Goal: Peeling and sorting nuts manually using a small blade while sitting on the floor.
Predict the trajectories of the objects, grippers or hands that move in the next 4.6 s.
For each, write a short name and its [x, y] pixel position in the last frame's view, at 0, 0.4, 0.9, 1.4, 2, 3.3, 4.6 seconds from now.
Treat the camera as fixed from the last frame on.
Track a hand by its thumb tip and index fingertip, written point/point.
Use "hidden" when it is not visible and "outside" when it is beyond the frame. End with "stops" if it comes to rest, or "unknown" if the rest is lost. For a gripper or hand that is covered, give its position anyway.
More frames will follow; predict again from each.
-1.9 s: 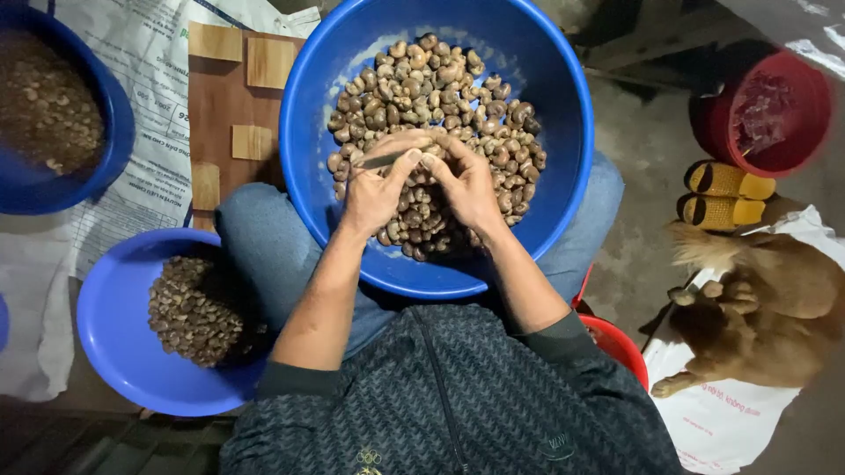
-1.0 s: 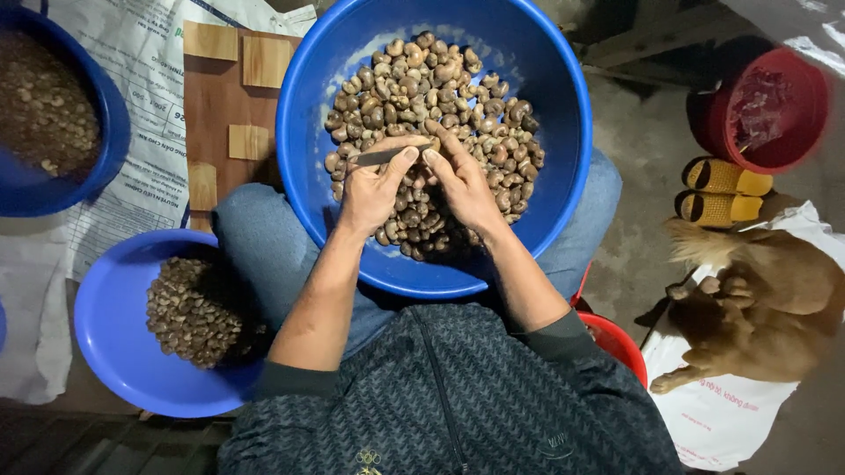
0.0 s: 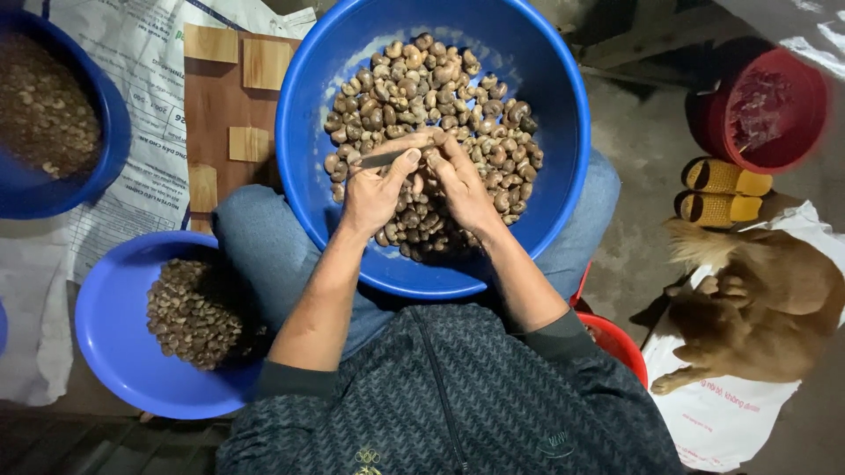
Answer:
left hand: [415, 154]/[423, 144] [419, 153]/[425, 144] [400, 145]/[408, 136] [406, 150]/[414, 139] [412, 153]/[419, 141] [403, 143]/[411, 133] [401, 144]/[409, 134]
right hand: [435, 155]/[419, 135] [425, 162]/[417, 134] [427, 163]/[416, 139] [438, 151]/[429, 125] [444, 151]/[429, 123] [581, 302]/[585, 309] [447, 149]/[452, 137]

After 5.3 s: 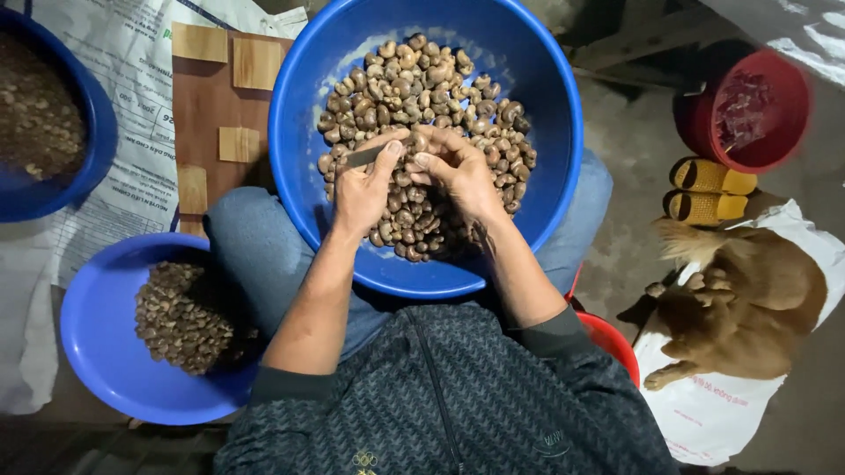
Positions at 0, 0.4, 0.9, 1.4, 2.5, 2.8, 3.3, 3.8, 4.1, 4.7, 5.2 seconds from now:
right hand: [420, 154]/[421, 127] [419, 160]/[419, 133] [416, 158]/[411, 145] [418, 164]/[417, 139] stops

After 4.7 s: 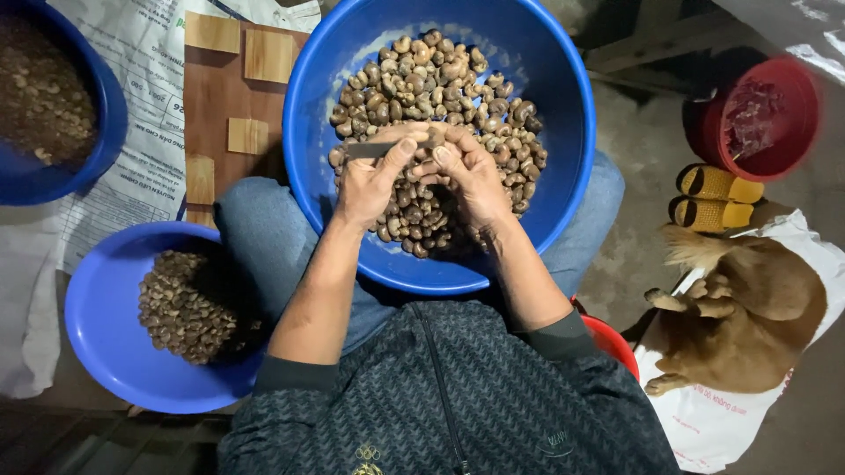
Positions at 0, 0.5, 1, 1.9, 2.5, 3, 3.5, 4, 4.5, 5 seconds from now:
small metal blade: [376, 149] [374, 148] [379, 148] [382, 147] [389, 150] [394, 154] [387, 150] [377, 147] [371, 147] [361, 137]
left hand: [412, 141]/[424, 136] [407, 140]/[421, 134] [416, 140]/[425, 133] [416, 136]/[424, 132] [424, 143]/[431, 141] [428, 149]/[435, 145] [420, 143]/[430, 139] [409, 136]/[421, 131] [405, 135]/[413, 133] [401, 124]/[413, 122]
right hand: [440, 148]/[434, 125] [438, 152]/[431, 129] [432, 153]/[428, 132] [435, 149]/[438, 120] [428, 156]/[435, 130] [432, 156]/[437, 134] [431, 157]/[440, 135] [436, 157]/[449, 135] [619, 259]/[628, 258] [615, 318]/[629, 311]

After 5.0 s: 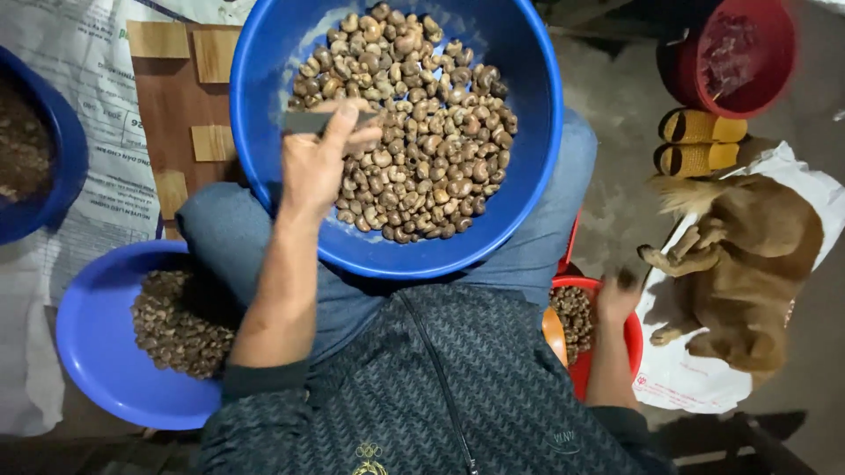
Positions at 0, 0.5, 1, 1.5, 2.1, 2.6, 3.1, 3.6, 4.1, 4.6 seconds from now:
small metal blade: [310, 123] [306, 125] [325, 128] [326, 131] [323, 132] [317, 132] [314, 129] [315, 128] stops
brown cashew nut: hidden hidden hidden [374, 123] [375, 125] [380, 121] [383, 118] [384, 115] [389, 116] [392, 118]
left hand: [349, 104]/[364, 101] [342, 112]/[350, 108] [357, 117]/[364, 113] [359, 118]/[371, 109] [365, 123]/[375, 116] [355, 118]/[366, 110] [347, 116]/[363, 110] [347, 120]/[365, 113] stops
right hand: [610, 278]/[623, 270] [443, 149]/[449, 130] [439, 163]/[448, 144] [378, 129]/[380, 102] [375, 137]/[379, 105] [388, 126]/[382, 107] [395, 122]/[386, 109] [389, 123]/[387, 100] [402, 116]/[389, 102] [404, 112]/[389, 108]

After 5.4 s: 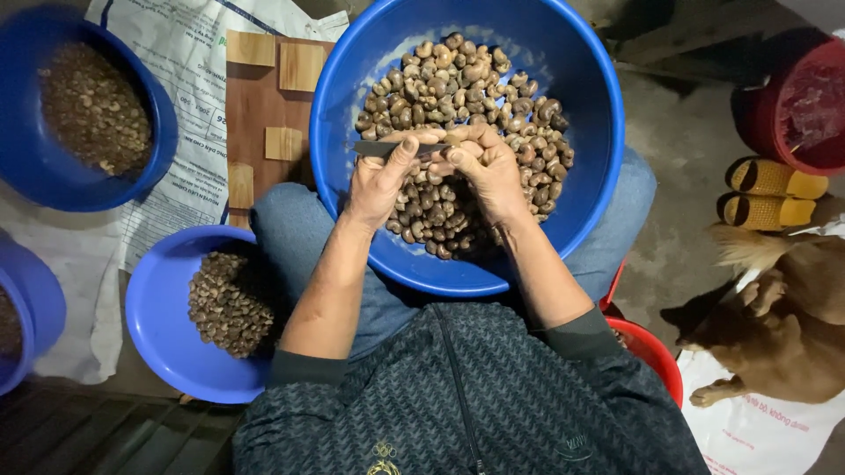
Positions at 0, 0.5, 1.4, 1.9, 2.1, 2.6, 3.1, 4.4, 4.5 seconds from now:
left hand: [412, 138]/[434, 137] [427, 145]/[439, 144] [413, 137]/[430, 133] [412, 137]/[427, 134] [425, 147]/[433, 143] [418, 140]/[431, 138] [436, 146]/[442, 141] [424, 144]/[431, 141] [418, 137]/[424, 136]
right hand: [454, 149]/[456, 132] [440, 162]/[453, 131] [439, 163]/[443, 136] [449, 150]/[445, 128] [449, 147]/[446, 126] [443, 156]/[445, 127] [442, 157]/[445, 125] [439, 160]/[440, 141] [443, 160]/[445, 137]

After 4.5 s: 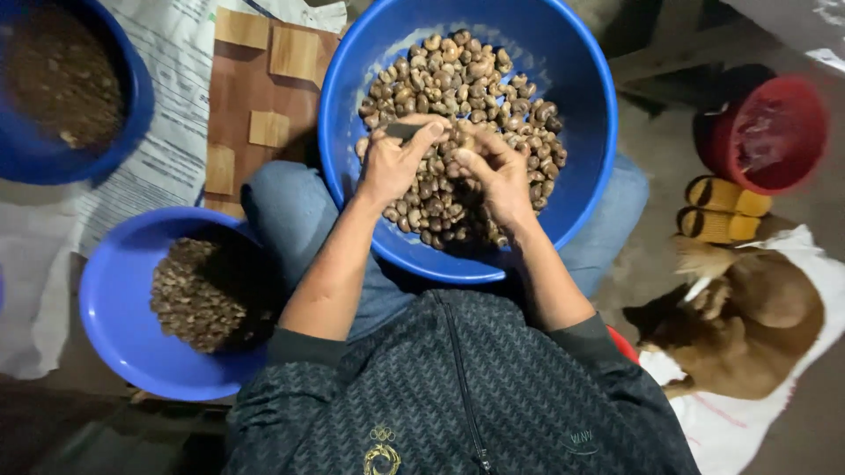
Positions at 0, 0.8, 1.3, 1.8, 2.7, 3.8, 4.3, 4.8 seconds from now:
small metal blade: [404, 131] [360, 111] [393, 127] [392, 133] [392, 142] stops
left hand: [442, 125]/[448, 125] [391, 107]/[397, 93] [422, 120]/[434, 105] [418, 126]/[427, 116] [420, 132]/[427, 122] [431, 133]/[440, 124] [426, 137]/[433, 129] [427, 138]/[435, 132]
right hand: [461, 152]/[465, 130] [610, 339]/[601, 332] [609, 353]/[610, 360] [525, 137]/[521, 120] [450, 142]/[451, 129] [439, 142]/[438, 121] [435, 150]/[438, 123] [434, 154]/[441, 130]

